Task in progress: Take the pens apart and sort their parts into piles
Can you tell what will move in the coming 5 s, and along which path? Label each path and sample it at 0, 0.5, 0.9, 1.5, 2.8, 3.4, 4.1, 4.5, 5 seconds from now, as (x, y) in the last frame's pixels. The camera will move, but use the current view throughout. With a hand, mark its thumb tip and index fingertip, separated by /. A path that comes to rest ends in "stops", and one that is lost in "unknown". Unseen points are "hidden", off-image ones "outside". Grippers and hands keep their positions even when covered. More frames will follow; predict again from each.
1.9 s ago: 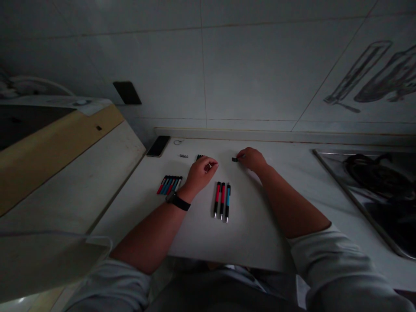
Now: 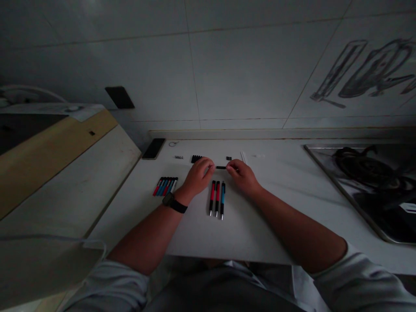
black pen grip section: (221, 167) (221, 167) (221, 168) (222, 164) (222, 166) (222, 167) (222, 172) (217, 169) (203, 159)
silver pen tip: (214, 167) (214, 167) (214, 167) (213, 164) (175, 160) stops
left hand: (214, 167)/(215, 170) (213, 166)/(213, 169) (213, 166)/(214, 169) (211, 164)/(211, 168) (172, 160)/(174, 161) (172, 160)/(173, 157) (217, 177)/(226, 167) (215, 176)/(217, 166) (203, 165)/(204, 158)
right hand: (228, 166)/(228, 170) (227, 167)/(227, 173) (226, 168)/(226, 173) (228, 167)/(228, 166) (228, 168)/(228, 166) (228, 169)/(228, 167) (226, 171)/(227, 164) (227, 169)/(228, 160) (228, 168)/(228, 160)

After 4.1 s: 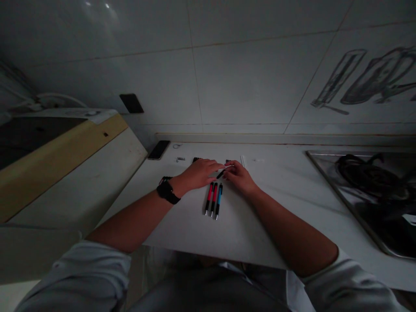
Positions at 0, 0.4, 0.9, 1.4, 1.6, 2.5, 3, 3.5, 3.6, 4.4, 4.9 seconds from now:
blue pen barrel: (220, 195) (220, 195) (220, 195) (220, 195) (220, 195) (219, 195) (231, 200) (212, 174) (212, 173) (215, 164) (215, 166)
black pen grip section: (220, 174) (215, 171) (204, 161) stops
black pen grip section: (217, 210) (217, 210) (217, 210) (217, 210) (217, 210) (218, 209) (234, 210) (225, 178) (225, 176) (231, 167) (230, 168)
left hand: (215, 179)/(225, 170) (213, 177)/(216, 168) (204, 167)/(205, 160) (202, 167)/(205, 159) (203, 167)/(207, 159) (213, 173)/(214, 172) (215, 173)/(217, 171) (218, 174)/(220, 171) (219, 175)/(220, 173) (207, 164)/(207, 162) (208, 167)/(209, 164)
right hand: (224, 173)/(226, 166) (225, 171)/(227, 163) (226, 171)/(227, 163) (226, 172)/(226, 164) (226, 172)/(226, 164) (224, 189)/(221, 183) (226, 189)/(227, 186) (227, 183)/(225, 178) (225, 180)/(223, 175) (230, 169)/(227, 168) (231, 168)/(228, 168)

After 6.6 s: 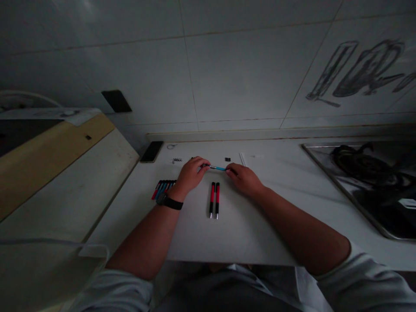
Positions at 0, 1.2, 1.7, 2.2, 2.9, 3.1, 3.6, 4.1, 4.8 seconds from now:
blue pen barrel: (214, 167) (208, 167) (206, 163) (181, 185) (178, 189) (176, 191) stops
black pen grip section: (229, 171) (238, 170) (237, 171) (237, 171) (237, 171) (237, 171) (237, 171) (218, 176) (212, 173)
left hand: (208, 167)/(211, 166) (203, 165)/(206, 162) (201, 161)/(199, 156) (184, 176)/(186, 175) (179, 183)/(181, 182) (178, 183)/(181, 182) (179, 182)/(180, 180) (225, 178)/(222, 169) (216, 172)/(218, 173)
right hand: (228, 173)/(227, 171) (233, 170)/(232, 172) (233, 171)/(231, 172) (232, 171)/(231, 172) (231, 171)/(230, 172) (231, 171)/(229, 172) (228, 170)/(227, 172) (225, 170)/(226, 170) (230, 164)/(230, 164)

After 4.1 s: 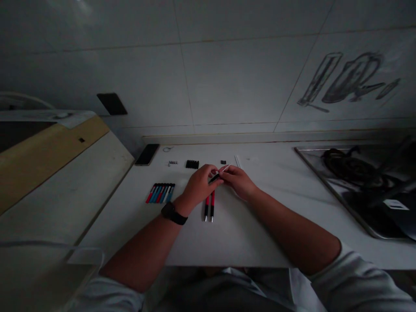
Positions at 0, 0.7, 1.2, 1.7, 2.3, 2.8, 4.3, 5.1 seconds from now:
black pen grip section: (214, 179) (208, 175) (208, 176) (207, 176) (208, 177) (208, 177) (201, 171) (203, 173)
white ink refill: (224, 170) (226, 167) (228, 165) (240, 156) (243, 163) (243, 164) hidden hidden
small metal spring: hidden hidden hidden (214, 173) (216, 174) (215, 175) (213, 161) (228, 161)
left hand: (220, 181)/(218, 172) (212, 175)/(213, 176) (213, 175)/(213, 174) (211, 176)/(211, 174) (213, 178)/(212, 176) (213, 177)/(212, 176) (208, 170)/(207, 168) (209, 171)/(209, 170)
right hand: (220, 172)/(222, 173) (225, 167)/(225, 167) (224, 169)/(224, 168) (237, 157)/(235, 157) (246, 162)/(245, 161) (247, 165)/(245, 164) (215, 157)/(215, 159) (230, 160)/(229, 160)

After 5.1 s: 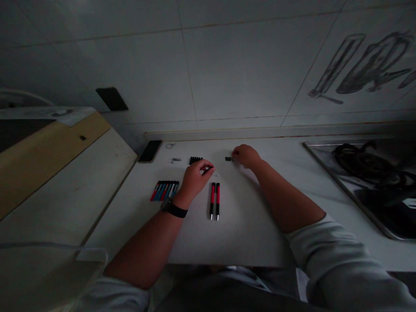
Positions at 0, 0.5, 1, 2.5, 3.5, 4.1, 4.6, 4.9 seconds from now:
right hand: (234, 156)/(233, 156) (233, 160)/(232, 157) (233, 161)/(233, 158) (224, 160)/(224, 157) stops

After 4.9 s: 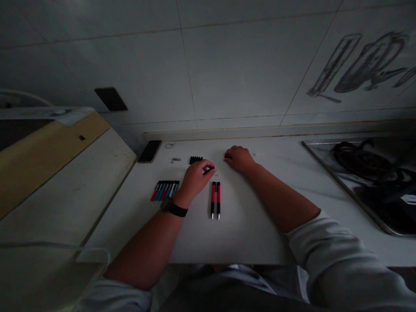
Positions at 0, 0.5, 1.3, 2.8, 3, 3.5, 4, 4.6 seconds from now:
black pen grip section: (209, 171) (209, 171) (205, 168) (207, 170) (207, 169) (208, 170) (211, 169) (221, 167)
left hand: (214, 170)/(214, 169) (214, 170)/(214, 169) (211, 167)/(210, 165) (212, 169)/(212, 167) (213, 169)/(212, 167) (213, 169)/(213, 168) (216, 172)/(215, 159) (214, 168)/(215, 169)
right hand: (225, 159)/(226, 157) (226, 158)/(226, 154) (221, 175)/(219, 174) (269, 158)/(264, 156) (273, 153)/(268, 151) (238, 160)/(235, 158) (217, 167)/(220, 171) (226, 165)/(226, 173)

